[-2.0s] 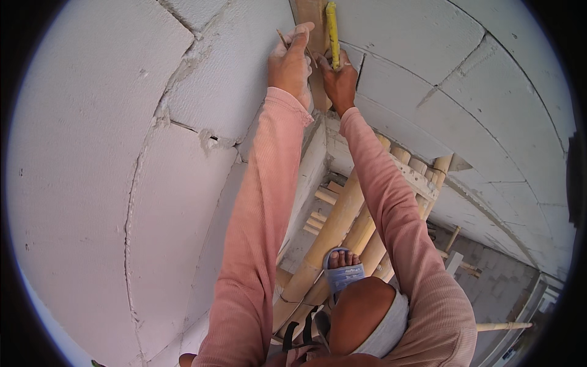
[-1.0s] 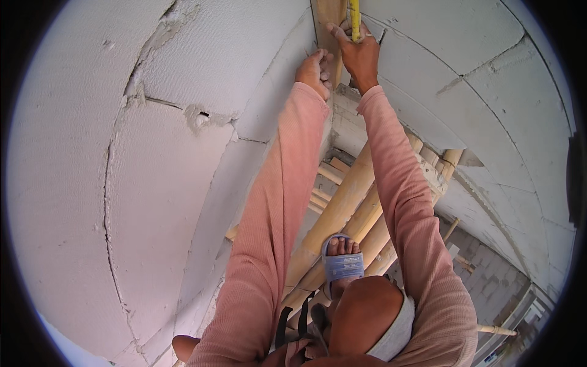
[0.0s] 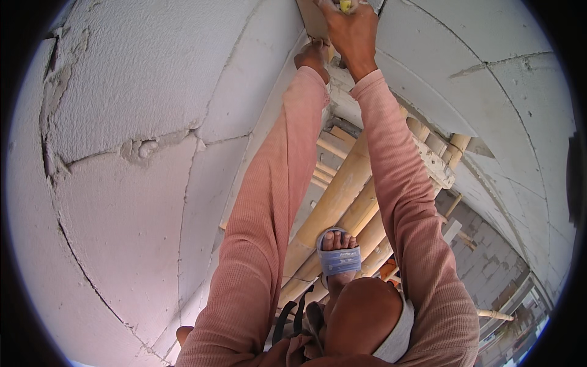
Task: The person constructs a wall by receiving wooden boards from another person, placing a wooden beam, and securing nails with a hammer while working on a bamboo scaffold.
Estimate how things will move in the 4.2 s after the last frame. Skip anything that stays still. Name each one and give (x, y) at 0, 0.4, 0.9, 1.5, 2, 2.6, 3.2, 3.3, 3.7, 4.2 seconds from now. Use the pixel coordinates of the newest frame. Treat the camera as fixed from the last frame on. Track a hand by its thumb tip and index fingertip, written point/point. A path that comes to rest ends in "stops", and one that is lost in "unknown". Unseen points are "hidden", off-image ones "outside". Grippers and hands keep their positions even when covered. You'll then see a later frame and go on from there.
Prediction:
claw hammer with yellow handle: (345, 6) (362, 15) (386, 85) (321, 154) (348, 126) (337, 91) (325, 73) (331, 78) (317, 74) (314, 79)
steel nail: (316, 42) (329, 43) (321, 41) (309, 39) (322, 39) (309, 39) (317, 39) (318, 41) (306, 40) hidden
left hand: (320, 39)/(321, 43) (323, 47)/(320, 41) (314, 36)/(315, 37) (311, 38)/(302, 31) (314, 54)/(315, 42) (299, 38)/(300, 35) (315, 49)/(309, 44) (312, 54)/(306, 42) (302, 56)/(297, 36) (324, 14)/(297, 18)
right hand: outside outside (364, 88)/(369, 90) (324, 138)/(327, 142) (347, 131)/(336, 130) (331, 86)/(322, 98) (319, 88)/(305, 90) (311, 92)/(300, 95) (302, 89)/(290, 93) (306, 76)/(300, 86)

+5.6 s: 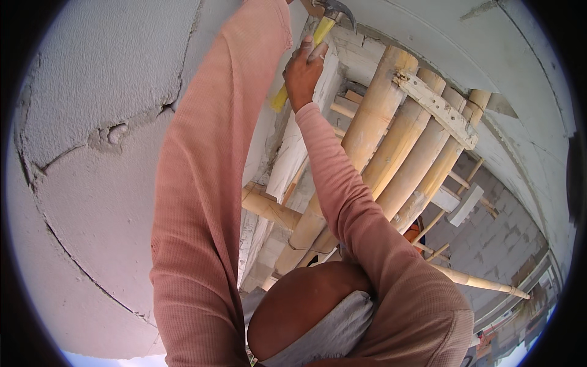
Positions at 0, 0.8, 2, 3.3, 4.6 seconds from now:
claw hammer with yellow handle: (315, 44) (376, 37) (373, 37) (377, 42) (376, 50)
steel nail: hidden hidden (334, 32) (333, 18) (338, 18)
left hand: outside outside (322, 11)/(338, 18) outside/(341, 0) (317, 2)/outside
right hand: (304, 35)/(303, 45) (352, 23)/(366, 35) (344, 24)/(362, 33) (402, 56)/(380, 31) (389, 55)/(376, 38)

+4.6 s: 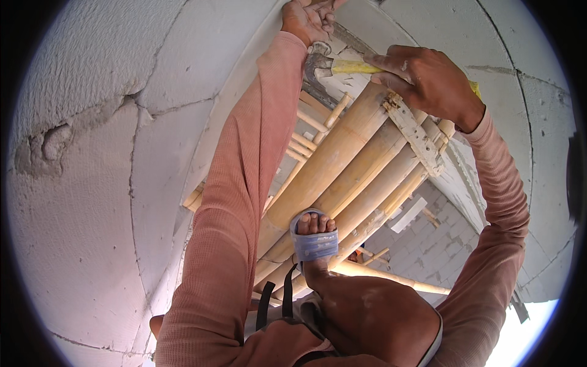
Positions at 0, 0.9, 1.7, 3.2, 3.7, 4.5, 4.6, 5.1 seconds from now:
claw hammer with yellow handle: (371, 68) (387, 30) (384, 31) (376, 15) (374, 19) (371, 15) (381, 15) (418, 82)
steel nail: (325, 18) hidden hidden hidden hidden hidden hidden outside
left hand: outside outside/(347, 1) outside outside outside outside outside (348, 67)/(351, 50)
right hand: (385, 77)/(374, 55) (392, 41)/(390, 24) (391, 45)/(388, 27) (403, 31)/(395, 14) (395, 21)/(396, 7) (388, 22)/(404, 9) (399, 26)/(418, 15) (373, 113)/(380, 109)

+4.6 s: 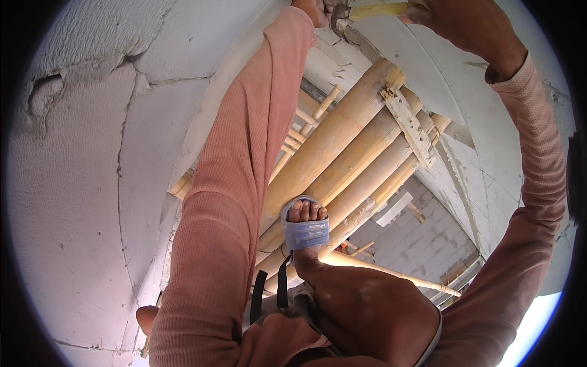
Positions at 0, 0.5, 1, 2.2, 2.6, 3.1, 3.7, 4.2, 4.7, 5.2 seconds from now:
claw hammer with yellow handle: (390, 9) (420, 74) (449, 29) (482, 38) (465, 14) (457, 17) outside outside outside (461, 133)
steel nail: hidden (361, 81) (386, 76) hidden hidden hidden hidden hidden hidden hidden
left hand: outside (352, 55)/(354, 41) (378, 82)/(363, 74) unknown
right hand: (407, 20)/(425, 13) (376, 99)/(381, 97) (408, 66)/(403, 62) (429, 35)/(450, 25) (431, 5)/(443, 11) outside outside outside outside (425, 132)/(415, 127)

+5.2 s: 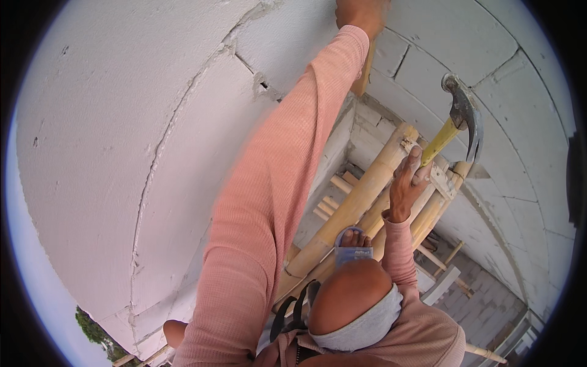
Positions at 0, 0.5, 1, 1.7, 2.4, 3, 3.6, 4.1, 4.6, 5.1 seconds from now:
claw hammer with yellow handle: (438, 143) (433, 219) (179, 293) (214, 262) (222, 295) (452, 311) (447, 129) (401, 72) (364, 48) (369, 51)
steel nail: hidden hidden hidden hidden (227, 363) (171, 321) outside hidden hidden hidden
left hand: outside/(375, 0) (185, 334)/(189, 332) outside (269, 343)/(272, 341) outside/(229, 361) (174, 337)/(181, 320) outside outside outside outside
right hand: (413, 149)/(410, 151) (401, 192)/(394, 194) (198, 306)/(205, 297) (251, 288)/(243, 267) (233, 307)/(239, 301) (397, 356)/(379, 282) (441, 151)/(418, 146) (387, 82)/(372, 79) (350, 56)/(339, 69) (350, 56)/(342, 66)

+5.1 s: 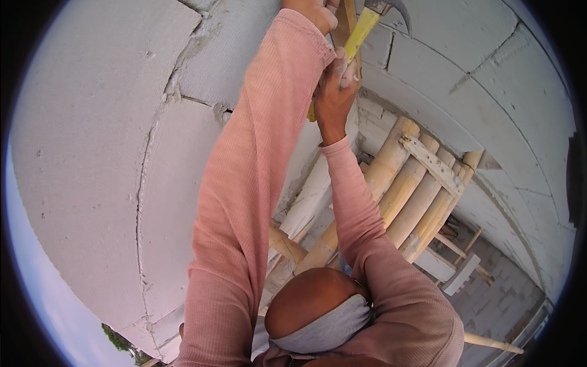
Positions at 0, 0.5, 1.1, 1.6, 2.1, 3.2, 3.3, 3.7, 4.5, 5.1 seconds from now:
claw hammer with yellow handle: (355, 44) (350, 44) (349, 38) (360, 46) (349, 52) (367, 184) (366, 184) (418, 150) hidden hidden
right hand: (333, 54)/(328, 65) (333, 61)/(329, 61) (333, 53)/(330, 57) (338, 57)/(332, 65) (330, 71)/(326, 78) (357, 200)/(357, 206) (357, 199)/(357, 206) (364, 183)/(366, 186) unknown

